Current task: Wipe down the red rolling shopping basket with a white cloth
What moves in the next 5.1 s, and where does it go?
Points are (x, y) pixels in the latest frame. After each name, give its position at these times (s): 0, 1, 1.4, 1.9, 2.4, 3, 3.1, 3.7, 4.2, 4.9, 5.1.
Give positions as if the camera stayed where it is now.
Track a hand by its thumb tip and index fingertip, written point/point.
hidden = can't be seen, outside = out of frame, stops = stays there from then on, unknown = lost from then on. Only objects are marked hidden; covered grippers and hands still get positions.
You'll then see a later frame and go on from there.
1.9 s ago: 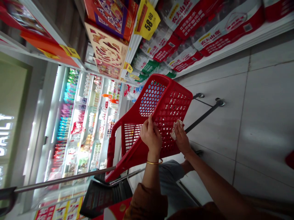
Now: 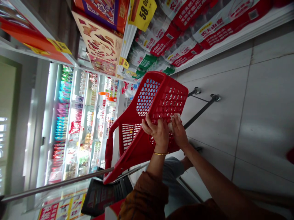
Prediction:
white cloth: (174, 122) (176, 122) (179, 125) (178, 120) (175, 116) (181, 121) (179, 119) (180, 118) (166, 115) (179, 119) (179, 120)
left hand: (162, 120)/(161, 120) (166, 125)/(164, 120) (169, 125)/(165, 116) (168, 123)/(164, 116) (167, 121)/(166, 115) (165, 121)/(166, 115) (166, 122)/(166, 115) (165, 125)/(167, 118) (161, 125)/(162, 117) (160, 125)/(159, 117) (158, 126)/(158, 117)
right hand: (174, 127)/(173, 120) (176, 123)/(180, 113) (176, 126)/(182, 118) (175, 123)/(179, 114) (172, 123)/(172, 114) (181, 124)/(177, 118) (182, 121)/(176, 115) (177, 122)/(182, 112) (163, 122)/(164, 113) (175, 125)/(174, 117) (179, 124)/(179, 116)

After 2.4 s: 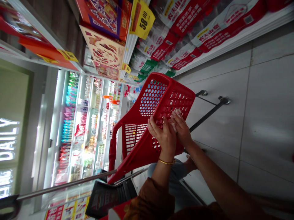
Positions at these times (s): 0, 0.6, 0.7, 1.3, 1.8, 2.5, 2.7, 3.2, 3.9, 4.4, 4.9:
white cloth: (175, 119) (181, 123) (179, 121) (180, 121) (166, 118) (179, 121) (179, 122) (163, 119) (173, 121) (158, 117) (161, 117)
left hand: (167, 124)/(165, 118) (165, 124)/(165, 117) (166, 124)/(166, 118) (165, 127)/(167, 121) (161, 127)/(162, 120) (160, 127)/(159, 119) (158, 128)/(158, 120) (158, 130)/(159, 121) (156, 130)/(155, 120) stops
right hand: (172, 125)/(172, 117) (182, 126)/(177, 120) (181, 124)/(176, 118) (176, 124)/(181, 115) (163, 124)/(163, 116) (175, 127)/(174, 119) (179, 126)/(178, 118) (161, 125)/(159, 115) (171, 127)/(169, 120) (159, 126)/(154, 117) (161, 127)/(154, 119)

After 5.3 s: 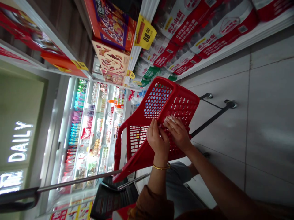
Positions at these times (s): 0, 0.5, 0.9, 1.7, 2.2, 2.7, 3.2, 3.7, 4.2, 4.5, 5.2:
red rolling shopping basket: (154, 123) (154, 123) (151, 125) (142, 137) (139, 139) (143, 138) (144, 138) (145, 137) stops
white cloth: (169, 120) (160, 114) (162, 111) (172, 107) (170, 118) (176, 121) (182, 121) (173, 120) (182, 117) (187, 118) (184, 120)
left hand: (158, 128)/(157, 118) (160, 128)/(159, 117) (162, 129)/(160, 118) (165, 129)/(162, 118) (168, 127)/(166, 114) (169, 127)/(168, 115) (167, 123)/(164, 113) (168, 123)/(163, 112) (168, 124)/(163, 114) (168, 124)/(163, 113) (176, 120)/(163, 111)
right hand: (169, 129)/(165, 122) (160, 126)/(153, 119) (162, 121)/(156, 117) (172, 107)/(166, 106) (168, 116)/(162, 111) (176, 125)/(170, 118) (183, 126)/(176, 118) (174, 128)/(169, 120) (179, 125)/(176, 117) (185, 125)/(184, 117) (181, 127)/(182, 119)

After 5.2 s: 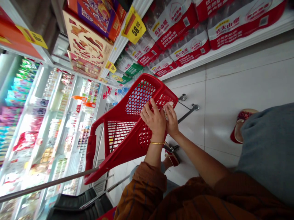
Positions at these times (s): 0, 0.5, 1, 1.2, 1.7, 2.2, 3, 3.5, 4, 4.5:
red rolling shopping basket: (133, 124) (135, 122) (135, 121) (136, 121) (134, 120) (135, 115) (135, 113) (136, 113) (140, 112) (141, 111)
white cloth: (168, 108) (169, 108) (171, 112) (171, 110) (169, 104) (168, 109) (166, 92) (171, 99) (170, 89) (176, 93)
left hand: (161, 107)/(151, 99) (163, 109)/(151, 101) (161, 107)/(151, 100) (162, 110)/(159, 102) (164, 114)/(165, 107) (160, 106)/(159, 96) (159, 93)/(154, 83) (159, 97)/(157, 87) (163, 100)/(161, 91) (164, 101)/(163, 92)
right hand: (164, 116)/(167, 106) (164, 116)/(167, 107) (169, 117)/(172, 107) (168, 114)/(170, 104) (165, 112)/(166, 103) (167, 114)/(166, 104) (162, 100)/(163, 90) (168, 104)/(171, 93) (168, 97)/(166, 87) (172, 100)/(172, 89)

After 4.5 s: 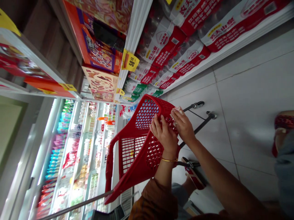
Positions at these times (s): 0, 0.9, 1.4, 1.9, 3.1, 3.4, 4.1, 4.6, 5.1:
red rolling shopping basket: (143, 139) (137, 145) (136, 151) (137, 159) (130, 156) stops
white cloth: (176, 114) (163, 110) (164, 114) (169, 123) (169, 147) (171, 150) (170, 159) (165, 155) (166, 146)
left hand: (165, 125)/(162, 115) (169, 130)/(167, 117) (170, 137)/(169, 125) (174, 149)/(175, 138) (166, 173)/(166, 168) (164, 173)/(164, 167) (163, 171)/(168, 166) (164, 171)/(168, 165) (164, 169)/(168, 163)
right hand: (175, 120)/(171, 111) (164, 115)/(157, 114) (170, 116)/(161, 120) (177, 129)/(168, 130) (174, 155)/(165, 151) (175, 156)/(167, 153) (171, 161)/(164, 154) (167, 159)/(162, 153) (167, 146)/(160, 142)

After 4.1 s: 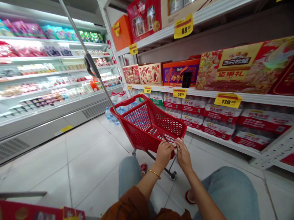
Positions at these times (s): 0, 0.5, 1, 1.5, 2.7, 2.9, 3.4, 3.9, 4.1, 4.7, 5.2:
white cloth: (177, 146) (178, 142) (181, 139) (178, 145) (176, 142) (176, 141) (178, 133) (175, 141) (175, 138) (177, 135) (174, 146)
left hand: (173, 148)/(176, 148) (173, 148)/(175, 148) (173, 147)/(175, 147) (172, 150)/(176, 147) (171, 149)/(173, 146) (170, 150)/(173, 146) (168, 148)/(172, 144) (169, 148)/(172, 145) (167, 148)/(172, 144) (167, 148)/(171, 142) (168, 147)/(173, 141)
right hand: (177, 147)/(174, 142) (178, 144)/(174, 141) (182, 139)/(178, 135) (178, 147)/(173, 143) (176, 147)/(172, 140) (174, 146)/(171, 141) (178, 138)/(175, 132) (173, 146)/(170, 140) (174, 141)/(171, 137) (175, 138)/(173, 133) (172, 148)/(175, 140)

